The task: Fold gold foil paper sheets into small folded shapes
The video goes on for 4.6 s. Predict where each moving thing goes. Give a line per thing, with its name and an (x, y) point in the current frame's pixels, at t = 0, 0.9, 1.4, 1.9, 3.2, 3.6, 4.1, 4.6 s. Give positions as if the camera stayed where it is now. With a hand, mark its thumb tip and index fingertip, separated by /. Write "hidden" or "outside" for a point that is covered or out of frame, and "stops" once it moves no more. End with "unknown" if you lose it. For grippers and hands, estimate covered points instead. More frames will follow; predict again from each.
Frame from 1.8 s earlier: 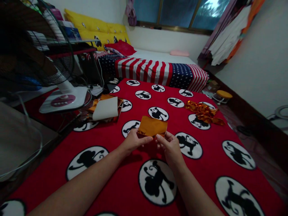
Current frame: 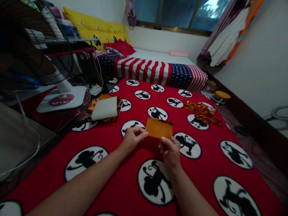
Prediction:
gold foil paper sheet with white back: (159, 129) (155, 125) (158, 124) (156, 115) (161, 119) (158, 119) (158, 121) (155, 126)
left hand: (149, 133)/(144, 138) (146, 129)/(142, 135) (147, 128)/(145, 131) (161, 123)/(158, 120) (158, 124)/(153, 129) (155, 123)/(150, 129) (155, 124)/(154, 122) (153, 123)/(152, 122)
right hand: (163, 137)/(163, 144) (171, 133)/(171, 137) (161, 132)/(160, 135) (160, 123)/(160, 126) (161, 124)/(161, 130) (171, 122)/(170, 123) (164, 128)/(165, 126) (165, 124)/(170, 120)

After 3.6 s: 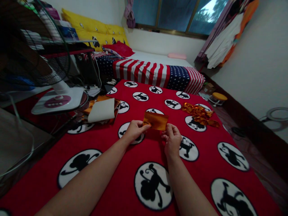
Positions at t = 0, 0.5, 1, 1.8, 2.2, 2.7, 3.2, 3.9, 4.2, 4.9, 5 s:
gold foil paper sheet with white back: (156, 121) (156, 123) (153, 128) (150, 129) (149, 128) (150, 128) (150, 133) (151, 143) (150, 143) (150, 138) (150, 138)
left hand: (152, 126)/(148, 131) (152, 127)/(151, 124) (151, 125)/(150, 124) (141, 116)/(146, 123) (144, 118)/(143, 120) (147, 123)/(145, 121) (147, 123)/(145, 121) (150, 151)/(152, 146) (143, 166)/(150, 144) (144, 144)/(144, 146) (143, 145)/(143, 146)
right hand: (168, 124)/(167, 125) (161, 130)/(162, 128) (163, 126)/(168, 122) (161, 128)/(161, 126) (159, 133)/(159, 132) (160, 131)/(159, 131) (163, 139)/(162, 138) (163, 158)/(158, 158) (162, 159)/(156, 154) (157, 147)/(158, 149) (156, 147)/(159, 151)

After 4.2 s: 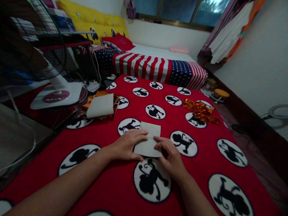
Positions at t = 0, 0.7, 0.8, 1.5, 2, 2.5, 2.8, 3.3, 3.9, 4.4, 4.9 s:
left hand: (142, 161)/(149, 140) (143, 140)/(143, 142) (143, 141)/(143, 142) (140, 139)/(138, 143) (139, 137)/(137, 142) (139, 138)/(136, 142) stops
right hand: (161, 155)/(156, 150) (156, 143)/(157, 145) (156, 143)/(158, 147) (159, 144)/(160, 147) stops

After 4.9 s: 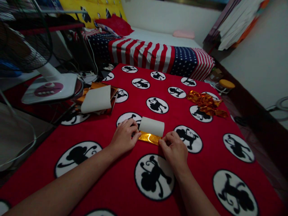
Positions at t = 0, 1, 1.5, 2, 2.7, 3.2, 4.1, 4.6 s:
gold foil paper sheet with white back: (151, 131) (151, 130) (152, 130) (152, 129) (157, 127) (161, 127) (156, 126) (157, 126)
left hand: (140, 133)/(137, 136) (139, 133)/(136, 137) (139, 133)/(138, 127) (140, 133)/(141, 119) (147, 133)/(145, 118) (152, 133)/(150, 118) (158, 133)/(155, 133) (158, 134)/(155, 133)
right hand: (162, 139)/(163, 144) (162, 140)/(164, 144) (161, 139)/(164, 138) unknown

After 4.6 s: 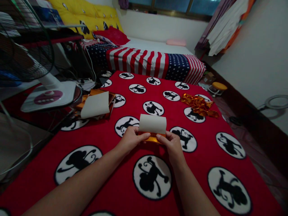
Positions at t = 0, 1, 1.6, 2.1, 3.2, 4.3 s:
gold foil paper sheet with white back: (153, 128) (156, 113) (153, 113) (157, 112) (165, 113) (155, 113)
left hand: (153, 135)/(151, 135) (156, 121)/(154, 119) (154, 121)/(152, 119) (157, 120)/(154, 121) (137, 108)/(137, 116) (150, 116)/(148, 124)
right hand: (157, 135)/(155, 132) (152, 122)/(154, 127) (157, 123)/(157, 128) (161, 121)/(159, 127) (170, 121)/(168, 126) (160, 122)/(159, 123)

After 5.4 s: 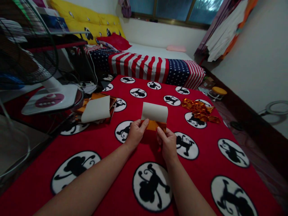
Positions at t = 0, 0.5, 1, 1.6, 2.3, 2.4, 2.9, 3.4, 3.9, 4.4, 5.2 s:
gold foil paper sheet with white back: (154, 116) (155, 117) (163, 118) (156, 120) (154, 123) (155, 122) (156, 126) (153, 128) stops
right hand: (159, 128)/(158, 135) (159, 128)/(158, 136) (166, 128)/(166, 134) (164, 128)/(162, 130) (156, 132)/(158, 138) (158, 130)/(159, 136) (160, 130)/(162, 135) (160, 132)/(162, 138) (162, 132)/(163, 136) (130, 141)/(145, 119) (130, 149)/(145, 128)

